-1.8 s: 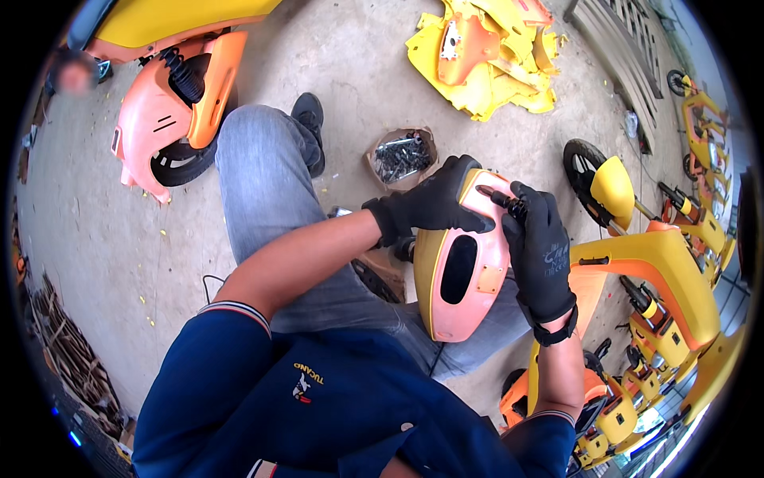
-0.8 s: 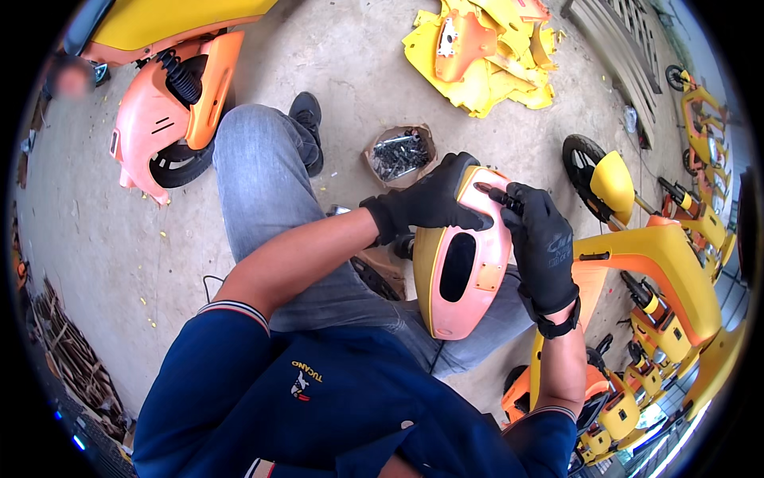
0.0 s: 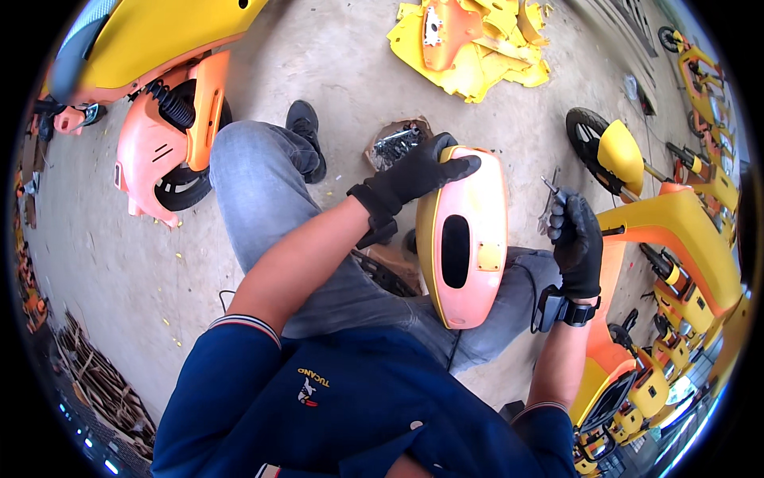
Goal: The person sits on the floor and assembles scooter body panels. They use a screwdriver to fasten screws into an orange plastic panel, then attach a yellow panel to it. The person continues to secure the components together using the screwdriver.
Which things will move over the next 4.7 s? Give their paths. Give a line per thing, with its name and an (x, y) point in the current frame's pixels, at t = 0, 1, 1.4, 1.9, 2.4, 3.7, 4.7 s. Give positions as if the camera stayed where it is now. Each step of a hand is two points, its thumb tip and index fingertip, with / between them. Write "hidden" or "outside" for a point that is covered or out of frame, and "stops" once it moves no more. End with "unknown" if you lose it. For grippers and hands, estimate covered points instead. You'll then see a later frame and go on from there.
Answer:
orange and yellow scooter panel assembly: (463, 239) (456, 150) (455, 142) (438, 171) (437, 191) (482, 170) (541, 156)
black screwdriver: (560, 197) (513, 250) (518, 247) hidden hidden (516, 229) (516, 225)
left hand: (474, 166)/(465, 159) (402, 52)/(399, 70) (383, 48)/(389, 64) (403, 71)/(402, 83) (422, 86)/(415, 96) (439, 110)/(454, 126) (484, 186)/(478, 129)
right hand: (571, 200)/(560, 193) (535, 222)/(515, 221) (539, 217)/(520, 202) (478, 242)/(480, 204) (494, 220)/(487, 224) (537, 194)/(522, 202) (526, 203)/(541, 185)

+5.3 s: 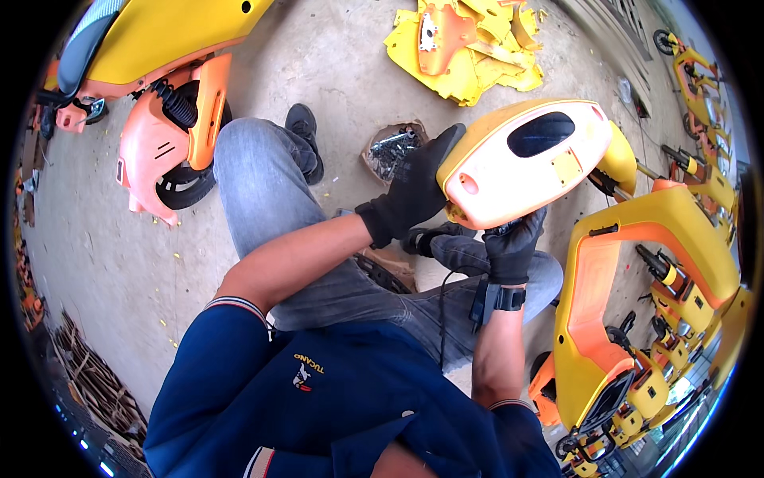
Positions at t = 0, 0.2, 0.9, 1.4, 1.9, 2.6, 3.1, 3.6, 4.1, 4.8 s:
orange and yellow scooter panel assembly: (525, 161) (526, 165) (477, 79) (435, 55) (429, 79) (428, 86) (447, 77) (468, 64) (471, 54) (480, 65)
black screwdriver: (501, 229) (505, 222) (514, 201) hidden hidden hidden hidden (532, 153) (530, 184) (533, 179)
left hand: (466, 176)/(459, 133) (469, 180)/(467, 141) (423, 157)/(432, 118) (358, 81)/(391, 81) (389, 97)/(410, 96) (408, 126)/(409, 119) (413, 136)/(409, 112) (407, 89)/(428, 85) (409, 89)/(430, 82) (418, 89)/(441, 82)
right hand: (496, 204)/(530, 184) (490, 207)/(528, 185) (539, 182)/(520, 174) (512, 167)/(510, 169) (497, 165)/(500, 164) (492, 168)/(497, 168) (495, 165)/(496, 165) (534, 134)/(531, 130) (538, 163)/(536, 152) (535, 176)/(534, 160)

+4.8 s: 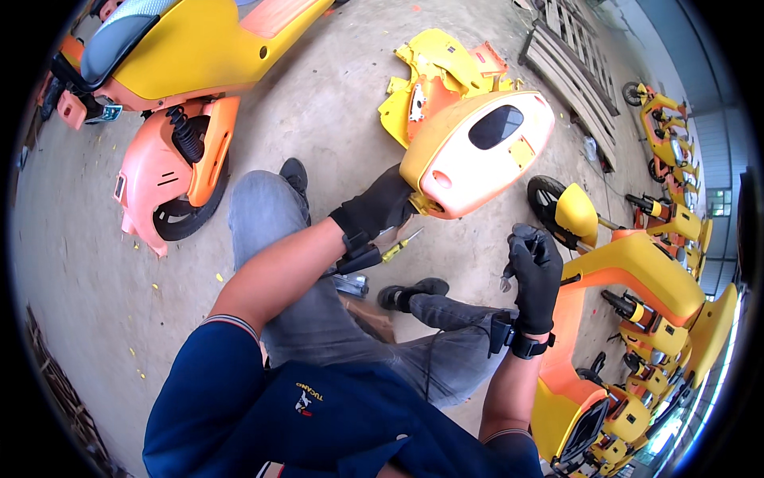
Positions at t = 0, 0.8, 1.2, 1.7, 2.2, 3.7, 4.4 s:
orange and yellow scooter panel assembly: (477, 152) (488, 150) (491, 148) (494, 154) (493, 157) (486, 161) (486, 159)
black screwdriver: (514, 247) hidden hidden hidden hidden (502, 216) (480, 225)
left hand: (425, 169)/(443, 163) (435, 185)/(449, 175) (447, 208)/(456, 183) (450, 224)/(462, 196) (469, 241)/(469, 211) (435, 176)/(451, 165) (430, 165)/(446, 160)
right hand: (516, 244)/(515, 232) (460, 208)/(457, 197) (458, 204)/(455, 191) (463, 202)/(460, 195) (466, 209)/(463, 200) (493, 235)/(496, 207) (473, 235)/(486, 215)

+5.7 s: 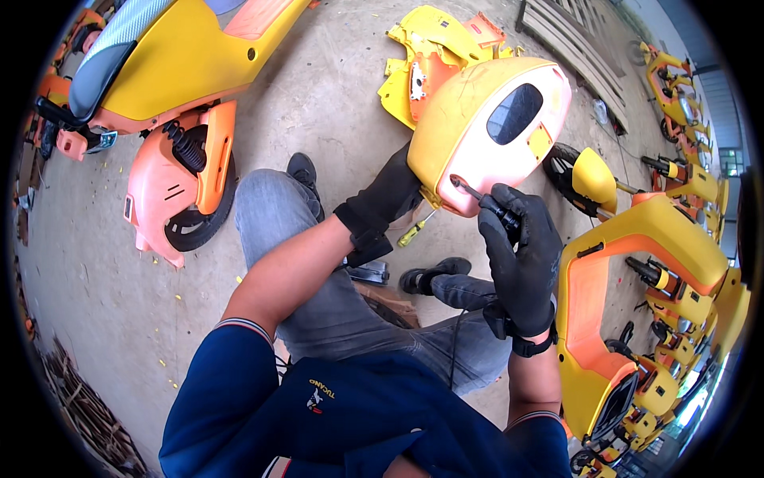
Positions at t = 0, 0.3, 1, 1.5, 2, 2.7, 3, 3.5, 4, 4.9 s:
orange and yellow scooter panel assembly: (489, 131) (489, 132) (491, 136) (490, 136) (486, 141) (483, 139) (482, 137) (485, 139) (484, 138) (452, 107)
black screwdriver: (493, 208) (489, 208) (478, 218) (482, 211) (481, 211) (485, 208) (485, 209) (487, 211) (487, 212) hidden
left hand: (436, 152)/(449, 139) (435, 151)/(448, 138) (433, 155)/(446, 146) (432, 154)/(446, 144) (437, 158)/(447, 141) (436, 159)/(444, 143) (435, 154)/(445, 141) (435, 156)/(446, 144) (435, 154)/(445, 142) (409, 137)/(419, 127)
right hand: (487, 219)/(498, 195) (485, 223)/(493, 197) (472, 232)/(487, 207) (478, 225)/(493, 205) (481, 223)/(491, 204) (488, 225)/(499, 203) (492, 221)/(506, 196) (494, 225)/(502, 204) (495, 224)/(502, 208) (449, 205)/(449, 206)

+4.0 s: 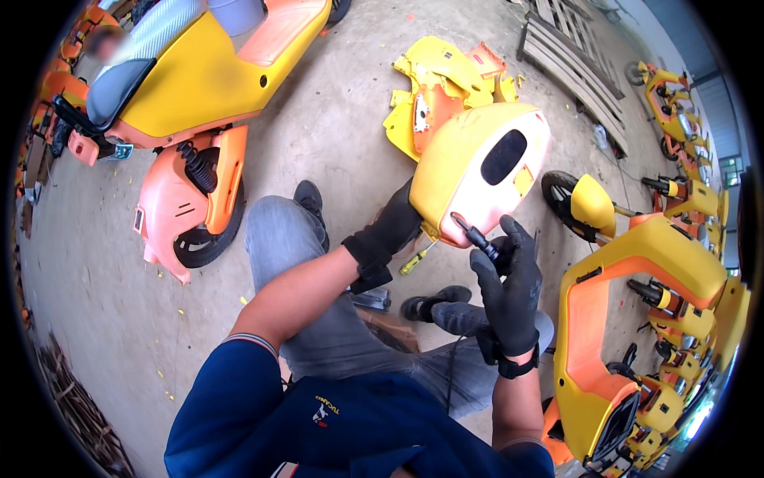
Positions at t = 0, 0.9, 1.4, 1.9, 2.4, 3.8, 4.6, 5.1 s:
orange and yellow scooter panel assembly: (481, 171) (451, 142) (448, 160) (450, 155) (452, 139) (483, 155) (483, 162) (486, 164)
black screwdriver: (481, 241) hidden hidden hidden hidden (479, 224) stops
left hand: (435, 186)/(445, 175) (411, 170)/(421, 161) (418, 206)/(414, 187) (422, 201)/(419, 183) (411, 169)/(419, 160) (438, 187)/(448, 174) stops
right hand: (489, 253)/(495, 237) (450, 235)/(449, 236) (403, 259)/(406, 248) (409, 260)/(411, 249) (444, 238)/(445, 232) (491, 248)/(499, 229) stops

